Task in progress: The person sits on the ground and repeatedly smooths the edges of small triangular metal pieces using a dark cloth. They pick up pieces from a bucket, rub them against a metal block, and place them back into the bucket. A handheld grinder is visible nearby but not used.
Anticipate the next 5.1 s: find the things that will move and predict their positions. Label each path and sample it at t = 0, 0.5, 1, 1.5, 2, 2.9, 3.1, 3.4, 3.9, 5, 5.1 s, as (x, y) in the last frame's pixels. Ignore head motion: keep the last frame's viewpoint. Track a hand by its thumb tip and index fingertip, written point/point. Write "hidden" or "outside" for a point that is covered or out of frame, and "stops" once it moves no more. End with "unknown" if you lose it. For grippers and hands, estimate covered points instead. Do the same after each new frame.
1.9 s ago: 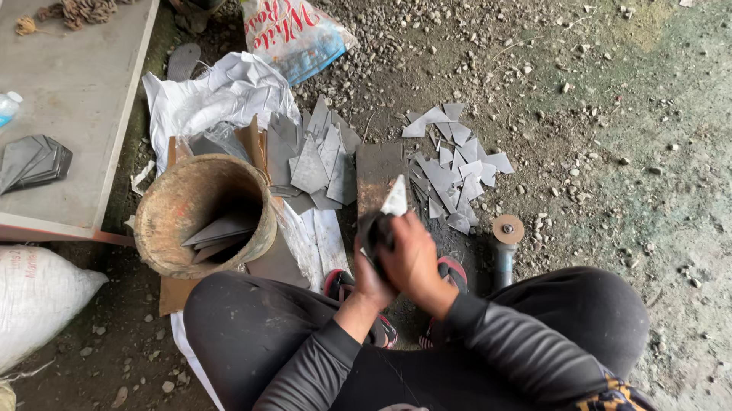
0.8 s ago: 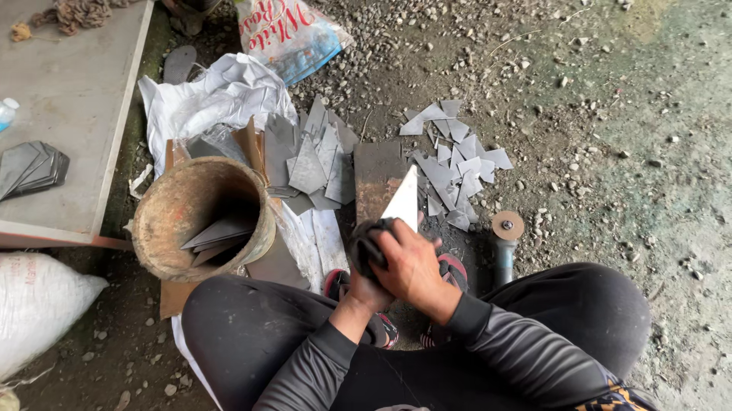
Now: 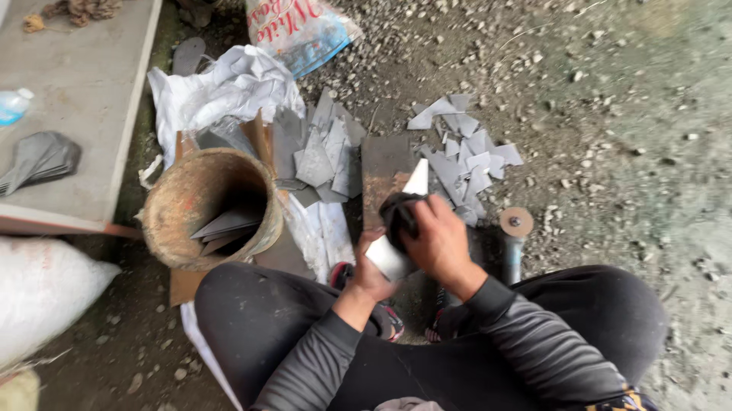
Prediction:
dark cloth: (399, 217) (506, 166) (484, 192) (464, 212) (457, 212) (448, 184) (445, 168) (446, 194) (433, 202) (412, 219) (409, 223)
kite-shaped metal piece: (397, 234) (322, 233) (202, 214) hidden hidden hidden hidden hidden hidden hidden hidden
kite-shaped metal piece: (313, 161) (313, 161) (313, 161) (313, 161) (313, 161) (326, 121) (375, 136) (424, 208) (414, 224) (411, 195) (412, 196)
left hand: (376, 224)/(403, 216) (287, 223)/(348, 200) (194, 213)/(198, 211) (285, 159)/(287, 160) (319, 179)/(319, 189) (315, 140)/(313, 140) (358, 169)/(355, 171) (418, 234)/(411, 230) (401, 219)/(437, 205) (381, 212)/(426, 206) (381, 211)/(429, 206)
right hand: (409, 231)/(415, 211) (511, 164)/(517, 166) (483, 185)/(495, 183) (474, 192)/(464, 189) (470, 194)/(451, 194) (480, 164)/(448, 158) (476, 157)/(448, 160) (453, 174)/(455, 169) (444, 191)/(466, 179) (413, 236)/(427, 216) (412, 239)/(427, 220)

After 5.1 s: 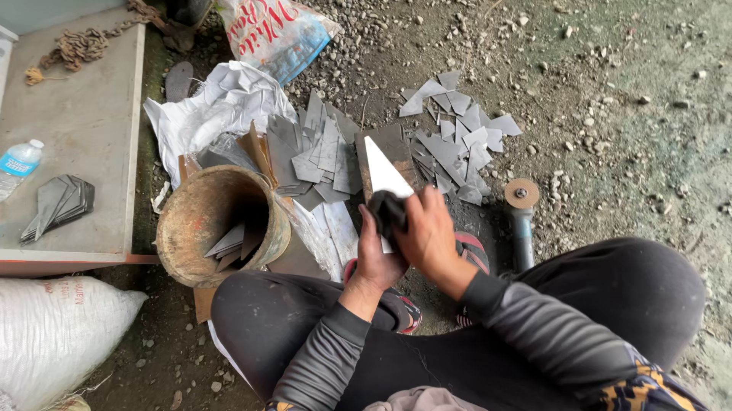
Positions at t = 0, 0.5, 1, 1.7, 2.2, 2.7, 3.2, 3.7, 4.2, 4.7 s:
dark cloth: (387, 212) (397, 192) (383, 229) (398, 205) (407, 199) (476, 142) (436, 182) (433, 185) (484, 153) (362, 264)
kite-shaped metal piece: (385, 185) (394, 214) (367, 195) (399, 185) (419, 213) (436, 229) (440, 238) (418, 216) (419, 225) (374, 219)
left hand: (357, 206)/(405, 192) (380, 215)/(416, 199) (339, 207)/(383, 178) (394, 229)/(416, 205) (414, 255)/(427, 211) (417, 262)/(441, 216) (424, 265)/(441, 224) (431, 234)/(397, 193) (405, 214)/(423, 209) (354, 202)/(390, 190)
right hand: (393, 227)/(403, 207) (408, 201)/(418, 181) (396, 239)/(406, 220) (415, 208)/(422, 181) (416, 205)/(424, 176) (480, 134)/(488, 119) (428, 177)/(431, 165) (429, 175)/(445, 171) (491, 129)/(483, 128) (375, 266)/(368, 245)

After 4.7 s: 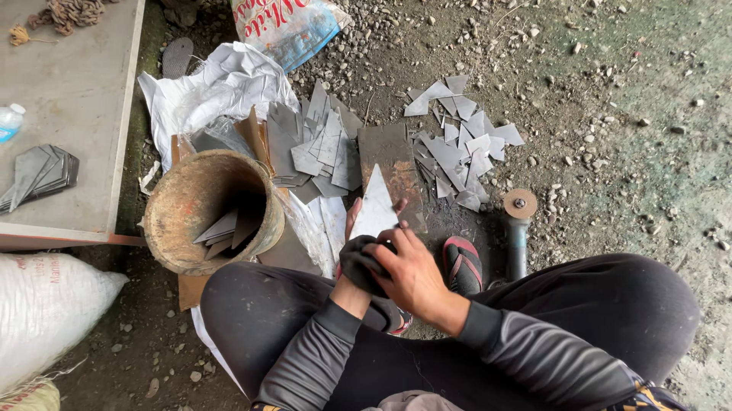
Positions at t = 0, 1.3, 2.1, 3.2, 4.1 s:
dark cloth: (361, 263) (373, 261) (389, 212) (398, 210) (478, 163)
kite-shaped metal piece: (375, 217) (396, 206) (380, 217) (392, 237) (396, 212)
left hand: (357, 198)/(395, 190) (370, 199)/(411, 184) (358, 196)/(401, 183) (371, 206)/(415, 203) (375, 204)/(382, 199)
right hand: (374, 265)/(370, 244) (379, 260)/(379, 239) (395, 217)/(405, 194) (405, 230)/(410, 206) (515, 138)/(506, 128)

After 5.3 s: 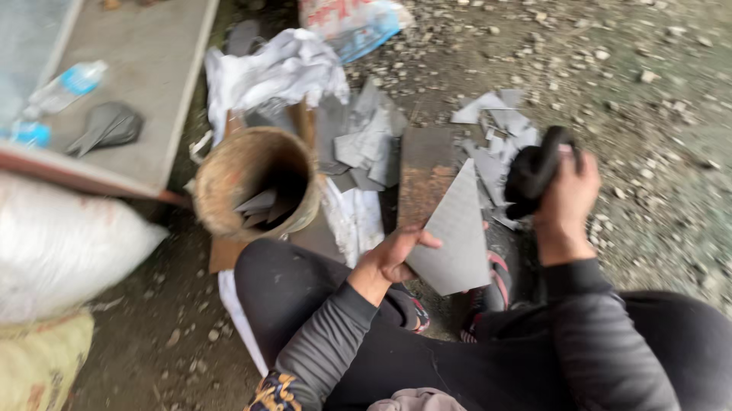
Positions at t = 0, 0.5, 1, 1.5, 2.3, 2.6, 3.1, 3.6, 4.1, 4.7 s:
dark cloth: (535, 171) (522, 189) (517, 204) (499, 208) (495, 210) (490, 208) (477, 203) (491, 172) (483, 216) (432, 255)
kite-shaped metal piece: (454, 240) (256, 185) (278, 190) hidden hidden hidden hidden hidden hidden hidden
kite-shaped metal piece: (387, 162) (387, 162) (387, 162) (387, 162) (387, 162) (387, 162) (385, 156) (415, 143) (468, 245) (442, 220)
left hand: (437, 237)/(459, 217) (243, 187)/(244, 179) (248, 187)/(238, 186) (383, 171)/(380, 172) (365, 169)/(360, 171) (374, 169)/(371, 177) (382, 173)/(376, 174) (385, 163)/(388, 160) (419, 222)/(454, 218) (403, 227)/(446, 216)
right hand: (561, 144)/(554, 144) (549, 160)/(538, 156) (536, 180)/(529, 177) (520, 183)/(513, 177) (519, 184)/(507, 180) (511, 184)/(500, 181) (494, 180)/(485, 181) (532, 156)/(505, 151) (489, 203)/(499, 189) (429, 270)/(445, 234)

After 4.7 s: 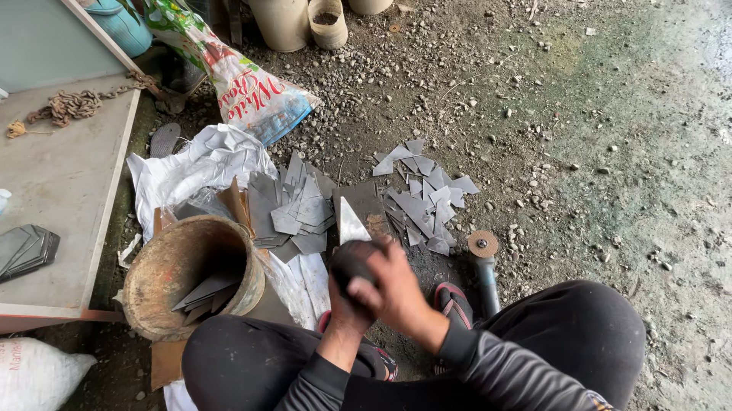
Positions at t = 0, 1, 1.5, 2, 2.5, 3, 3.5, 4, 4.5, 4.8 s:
dark cloth: (355, 268) (341, 285) (366, 235) (374, 236) (417, 200) (403, 280) (362, 255) (337, 278) (336, 281) (351, 256)
kite-shaped metal piece: (352, 234) (334, 237) (349, 248) (365, 269) (375, 270) (367, 238) (353, 237) stops
left hand: (329, 256)/(366, 239) (308, 247)/(360, 226) (334, 253)/(365, 237) (348, 255)/(381, 248) (354, 261)/(400, 255) (345, 242)/(350, 220) (334, 238)/(368, 233) (328, 249)/(372, 234) (327, 241)/(378, 227) (324, 251)/(368, 237)
right hand: (355, 283)/(360, 247) (348, 287)/(348, 270) (365, 253)/(371, 239) (372, 244)/(381, 233) (425, 184)/(422, 184) (404, 221)/(387, 230) (362, 266)/(370, 254) (340, 281)/(346, 265) (334, 308)/(336, 290) (351, 263)/(357, 247)

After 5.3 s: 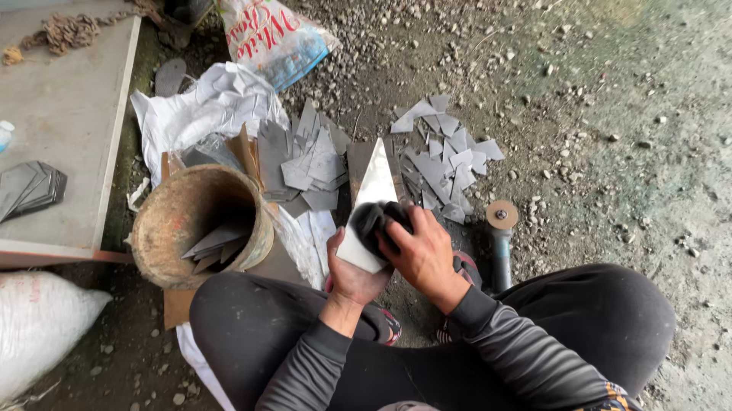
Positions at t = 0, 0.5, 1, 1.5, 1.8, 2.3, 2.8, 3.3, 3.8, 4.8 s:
dark cloth: (379, 225) (387, 229) (448, 161) (402, 202) (464, 168) (451, 169) (471, 179) (456, 195) (443, 209) (429, 205)
kite-shaped metal piece: (371, 215) (383, 229) (400, 257) (390, 259) (389, 249) (396, 273) (252, 238) (181, 230) hidden hidden
left hand: (337, 227)/(376, 205) (360, 233)/(394, 218) (374, 249)/(426, 234) (371, 244)/(409, 234) (362, 246)/(407, 224) (369, 268)/(421, 247) (227, 231)/(239, 222) (166, 244)/(157, 239) (249, 177)/(247, 170) (289, 176)/(287, 184)
right hand: (380, 242)/(388, 228) (381, 243)/(391, 229) (453, 158)/(464, 148) (402, 216)/(412, 200) (462, 165)/(476, 159) (453, 165)/(465, 162) (477, 162)/(476, 159) (459, 183)/(459, 185) (445, 197)/(446, 196) (429, 196)/(435, 191)

